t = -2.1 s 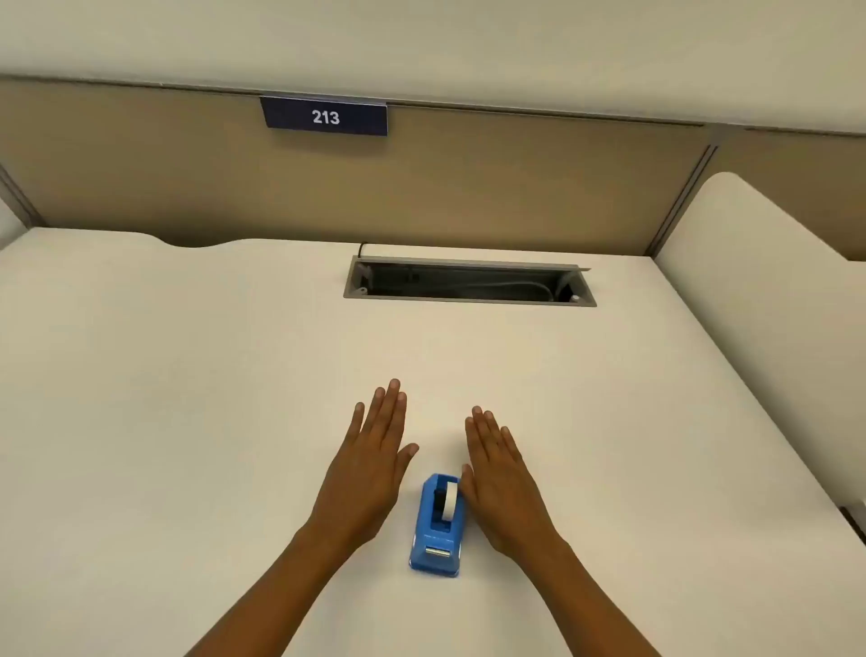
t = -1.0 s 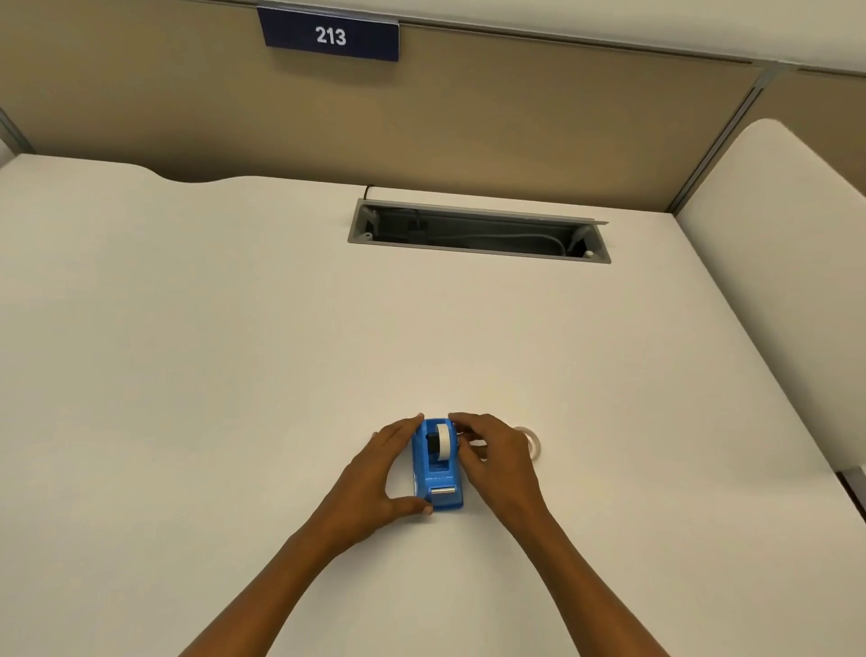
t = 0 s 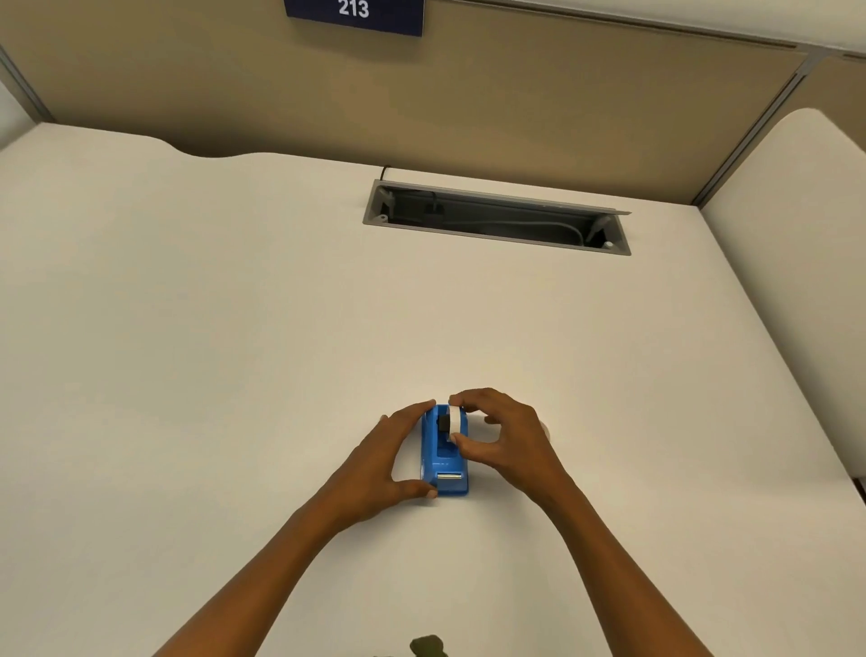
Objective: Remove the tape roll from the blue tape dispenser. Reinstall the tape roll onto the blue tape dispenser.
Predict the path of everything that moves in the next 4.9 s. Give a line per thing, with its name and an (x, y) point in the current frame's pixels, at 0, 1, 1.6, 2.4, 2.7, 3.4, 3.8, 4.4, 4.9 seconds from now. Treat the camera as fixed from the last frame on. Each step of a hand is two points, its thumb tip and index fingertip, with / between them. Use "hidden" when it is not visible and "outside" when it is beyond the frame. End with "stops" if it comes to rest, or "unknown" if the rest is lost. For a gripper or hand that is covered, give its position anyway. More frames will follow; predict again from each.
small white tape roll: (455, 423) (454, 402) (456, 390) (462, 389) (464, 387) (478, 371) (468, 349) (446, 352) (445, 351)
black plastic spindle: (444, 424) (441, 399) (442, 390) (449, 390) (450, 391) (446, 394) (437, 386) (426, 372) (423, 372)
left hand: (442, 488)/(435, 404) (435, 410)/(439, 381) (443, 402)/(444, 377) (447, 395)/(454, 372) (443, 393)/(453, 376) (438, 399)/(443, 380) (432, 395)/(435, 373) (422, 382)/(424, 364) (420, 383)/(421, 364)
right hand: (451, 437)/(447, 402) (452, 408)/(449, 378) (449, 404)/(449, 368) (452, 409)/(455, 363) (454, 408)/(457, 358) (467, 392)/(481, 349) (454, 360)/(471, 331) (436, 369)/(450, 337) (437, 370)/(449, 336)

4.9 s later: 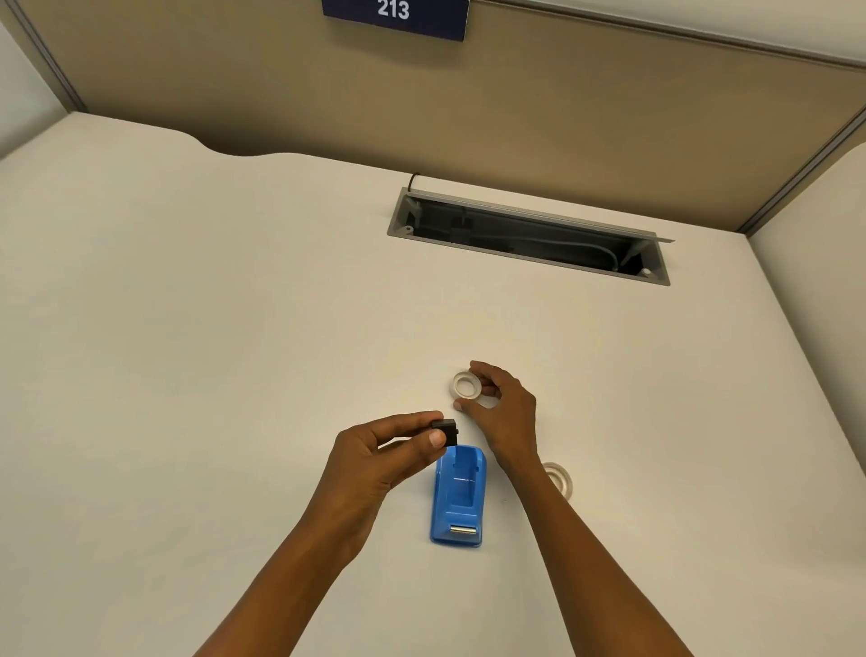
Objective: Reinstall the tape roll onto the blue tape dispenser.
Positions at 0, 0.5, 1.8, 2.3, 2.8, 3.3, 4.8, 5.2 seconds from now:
black plastic spindle: (445, 432) (445, 433) (472, 469) (482, 478) (478, 472) (480, 482) (459, 473) (458, 473)
larger clear tape roll: (553, 481) (553, 481) (529, 462) (499, 464) (496, 473) (496, 476) (469, 467) (468, 469)
left hand: (441, 437)/(441, 412) (440, 438)/(441, 413) (468, 476)/(469, 437) (478, 483)/(478, 448) (472, 481)/(471, 448) (473, 488)/(471, 452) (453, 520)/(444, 456) (453, 517)/(445, 455)
right hand: (455, 402)/(471, 366) (457, 402)/(475, 363) (523, 482)/(533, 430) (501, 495)/(505, 426) (495, 508)/(500, 438) (500, 512)/(501, 443) (464, 480)/(471, 436) (462, 479)/(468, 441)

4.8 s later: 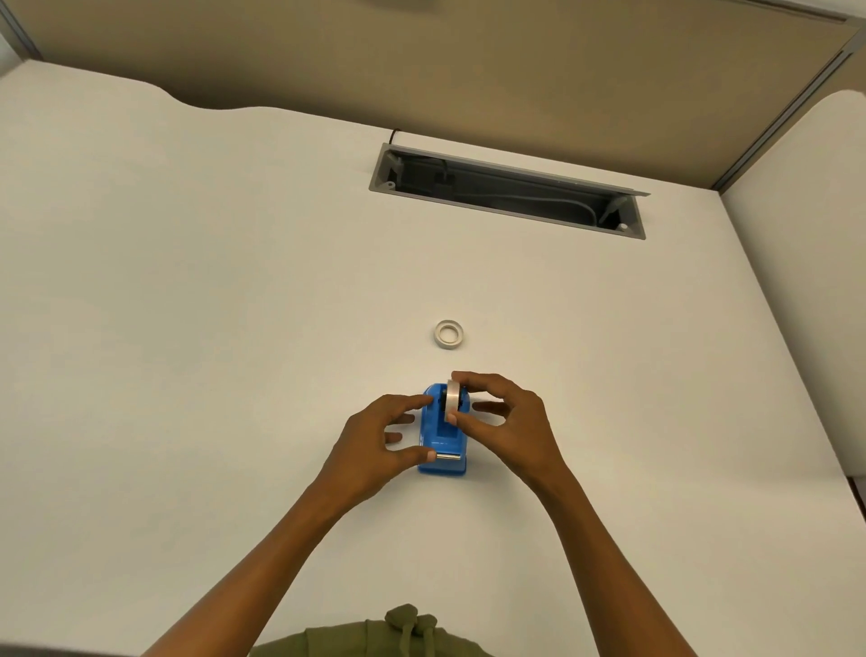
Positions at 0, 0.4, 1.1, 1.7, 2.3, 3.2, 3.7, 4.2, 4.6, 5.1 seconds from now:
left hand: (439, 447)/(429, 392) (439, 445)/(430, 391) (452, 420)/(448, 377) (454, 418)/(448, 369) (451, 413)/(447, 376) (449, 419)/(444, 367) (451, 414)/(448, 378) (445, 408)/(446, 376) (446, 410)/(445, 370) (446, 408)/(447, 379)
right hand: (449, 412)/(455, 372) (447, 412)/(452, 378) (455, 406)/(459, 386) (452, 399)/(456, 386) (466, 387)/(459, 381) (454, 390)/(454, 382) (455, 382)/(457, 382) (447, 409)/(454, 381) (453, 396)/(456, 384) (458, 384)/(456, 382)

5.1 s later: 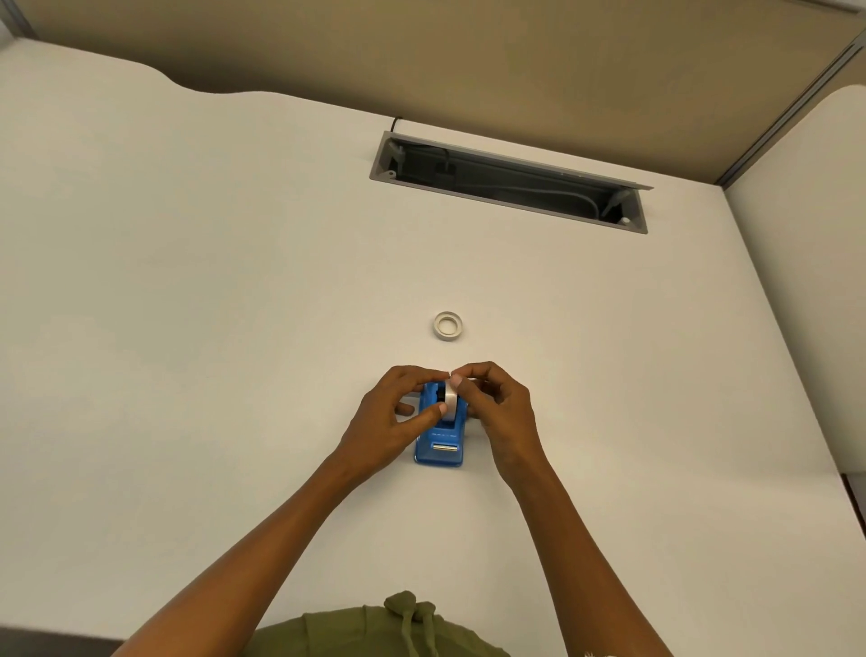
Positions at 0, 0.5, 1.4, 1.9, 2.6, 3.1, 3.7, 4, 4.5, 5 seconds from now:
left hand: (443, 400)/(445, 371) (440, 400)/(443, 371) (446, 411)/(444, 370) (446, 408)/(445, 369) (445, 413)/(441, 372) (445, 414)/(445, 372) (448, 420)/(449, 380) (457, 418)/(444, 366) stops
right hand: (456, 376)/(454, 374) (447, 399)/(454, 377) (464, 385)/(455, 379) (452, 395)/(452, 378) (457, 373)/(451, 378) (448, 399)/(453, 379) (459, 386)/(459, 383) stops

